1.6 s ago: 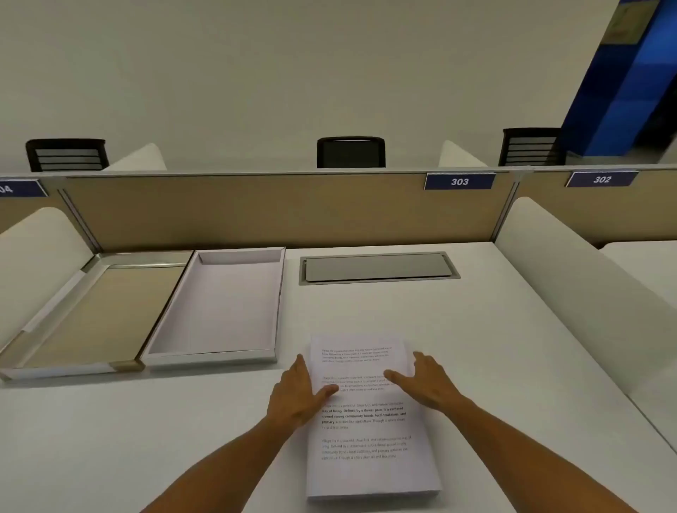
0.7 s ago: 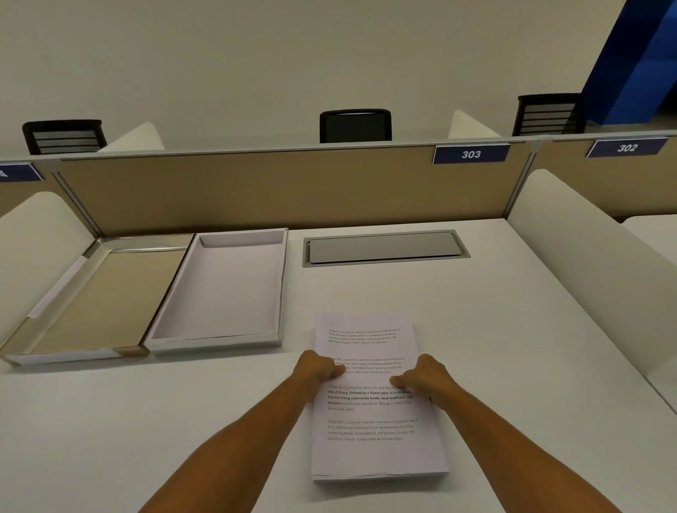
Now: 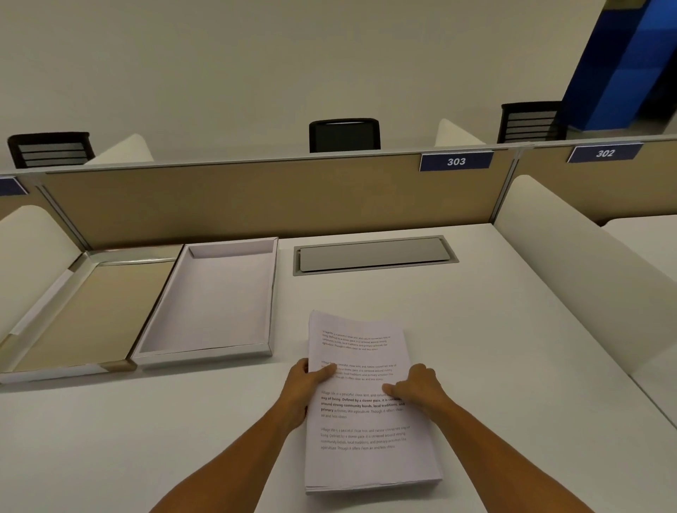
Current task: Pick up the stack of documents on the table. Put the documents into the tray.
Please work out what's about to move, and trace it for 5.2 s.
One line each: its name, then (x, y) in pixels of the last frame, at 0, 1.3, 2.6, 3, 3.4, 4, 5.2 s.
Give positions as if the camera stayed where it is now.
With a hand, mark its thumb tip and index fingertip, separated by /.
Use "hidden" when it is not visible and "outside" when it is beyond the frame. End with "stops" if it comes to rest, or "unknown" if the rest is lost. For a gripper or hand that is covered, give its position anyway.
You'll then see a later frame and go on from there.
stack of printed documents: (366, 398) (367, 357) (372, 357) (369, 359) (353, 348) (279, 325) (224, 295)
left hand: (337, 369)/(329, 365) (331, 364)/(313, 334) (333, 362)/(323, 340) (331, 377)/(320, 354) (321, 359)/(308, 344) (236, 314)/(241, 315) (193, 290)/(196, 292)
right hand: (382, 386)/(405, 379) (404, 359)/(418, 328) (412, 362)/(416, 333) (412, 371)/(413, 342) (397, 348)/(395, 342) (317, 302)/(316, 308) (249, 278)/(258, 283)

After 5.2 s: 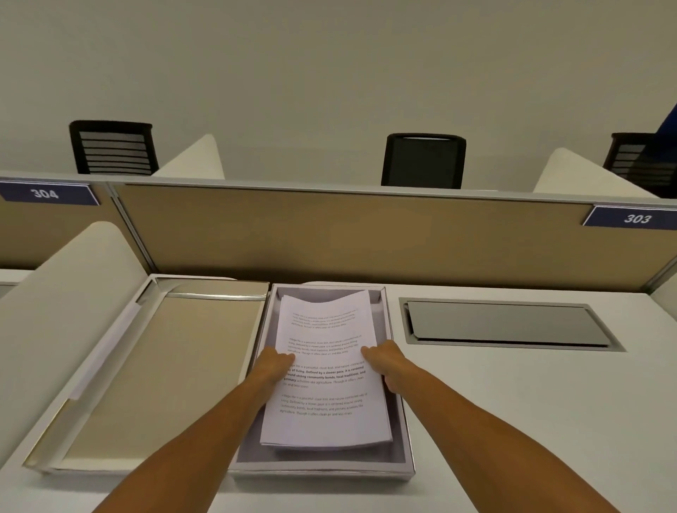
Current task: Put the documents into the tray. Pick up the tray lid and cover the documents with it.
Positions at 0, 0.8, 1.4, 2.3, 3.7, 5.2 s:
left hand: (291, 358)/(290, 357) (296, 354)/(291, 361) (300, 358)/(295, 360) (334, 440)/(335, 370) (331, 443)/(342, 398) (160, 435)/(153, 428)
right hand: (362, 350)/(367, 353) (358, 359)/(372, 351) (355, 355)/(359, 353) (346, 318)/(351, 307) (329, 303)/(339, 303) (258, 396)/(259, 365)

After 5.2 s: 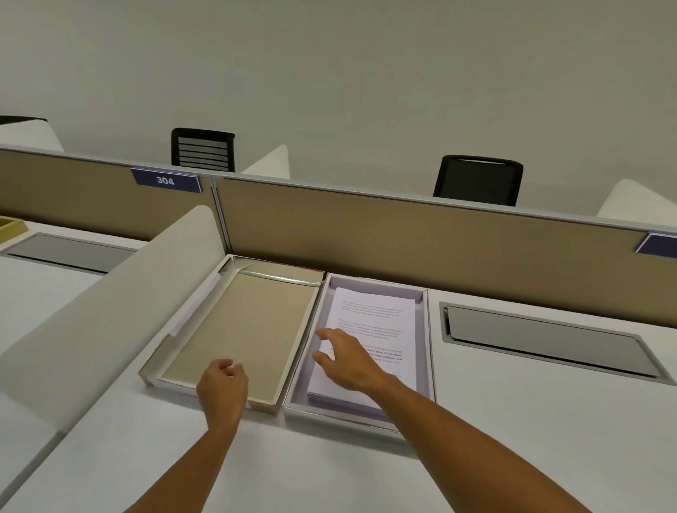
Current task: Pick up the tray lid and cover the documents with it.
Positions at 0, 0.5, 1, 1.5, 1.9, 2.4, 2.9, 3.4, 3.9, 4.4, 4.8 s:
gold-edged cardboard tray lid: (241, 330) (240, 331) (237, 325) (256, 303) (309, 299) (341, 322) (352, 336) (365, 348) (367, 352) (370, 355) (370, 357)
left hand: (236, 369)/(230, 364) (218, 400)/(192, 409) (229, 378)/(202, 375) (263, 372)/(220, 349) (302, 380)/(267, 356) (348, 421)/(325, 371) (301, 358)/(280, 352) (314, 356)/(302, 351) (324, 356)/(305, 336) (356, 355)/(341, 319) (355, 357)/(343, 324)
right hand: (314, 351)/(315, 330) (309, 348)/(312, 327) (315, 335)/(320, 317) (311, 306)/(316, 293) (345, 264)/(334, 274) (379, 290)/(384, 301) (396, 326)/(409, 336) (421, 351)/(428, 363) (409, 364)/(427, 343) (385, 351)/(409, 325) (383, 357)/(408, 330)

